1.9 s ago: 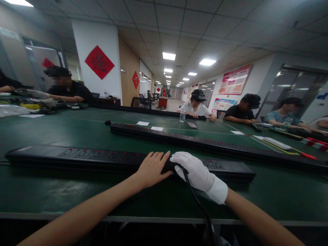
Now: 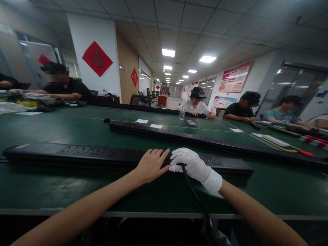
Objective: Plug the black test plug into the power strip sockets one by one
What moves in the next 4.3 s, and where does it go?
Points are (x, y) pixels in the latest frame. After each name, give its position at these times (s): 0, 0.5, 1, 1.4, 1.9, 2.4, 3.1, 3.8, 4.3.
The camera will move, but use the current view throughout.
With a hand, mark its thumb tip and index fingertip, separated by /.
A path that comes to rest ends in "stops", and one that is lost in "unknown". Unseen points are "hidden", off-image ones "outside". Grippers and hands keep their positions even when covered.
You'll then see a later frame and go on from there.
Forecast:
left hand: (171, 165)/(170, 150) (171, 165)/(169, 150) (171, 168)/(170, 152) (173, 174)/(170, 153) (173, 173)/(170, 152) (173, 168)/(170, 152) (173, 166)/(170, 152) (172, 167)/(170, 152) (172, 169)/(170, 152)
right hand: (173, 170)/(173, 165) (174, 169)/(172, 165) (174, 173)/(173, 168) (175, 181)/(175, 171) (174, 181)/(173, 168) (171, 178)/(175, 168) (171, 174)/(173, 169) (173, 172)/(172, 168) (174, 173)/(172, 170)

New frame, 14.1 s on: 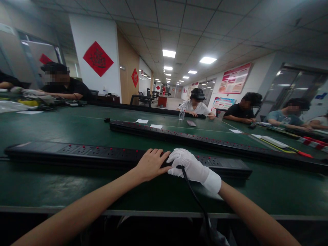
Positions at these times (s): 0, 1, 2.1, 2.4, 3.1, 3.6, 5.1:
black test plug with cord: (179, 167) (174, 158) stops
left hand: (172, 167)/(170, 152) (166, 159)/(169, 154) (162, 158)/(165, 159) (162, 158)/(165, 160) (161, 157)/(163, 160) (160, 158)/(162, 159) (162, 155)/(165, 153)
right hand: (171, 172)/(173, 169) (179, 164)/(171, 151) (175, 167)/(170, 152) stops

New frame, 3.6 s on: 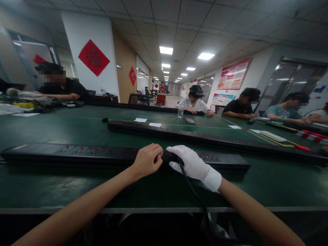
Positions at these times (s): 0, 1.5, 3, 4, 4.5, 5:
left hand: (158, 156)/(160, 157) (160, 152)/(163, 151) (159, 152)/(161, 151) stops

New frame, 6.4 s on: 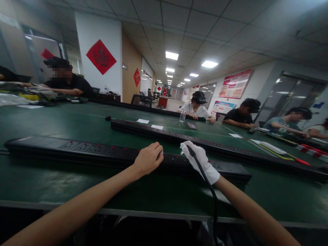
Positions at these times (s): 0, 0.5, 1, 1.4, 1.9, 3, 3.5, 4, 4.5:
black test plug with cord: (189, 148) (168, 148) (164, 149) (167, 155) stops
left hand: (161, 152)/(162, 154) (159, 149)/(160, 152) (156, 147)/(157, 153) (156, 150)/(157, 156) (157, 153)/(159, 157) (156, 155)/(159, 159) stops
right hand: (184, 146)/(183, 149) (163, 148)/(166, 151) (162, 148)/(164, 144) (164, 154)/(165, 145) (163, 155)/(168, 153) (164, 155)/(167, 153) stops

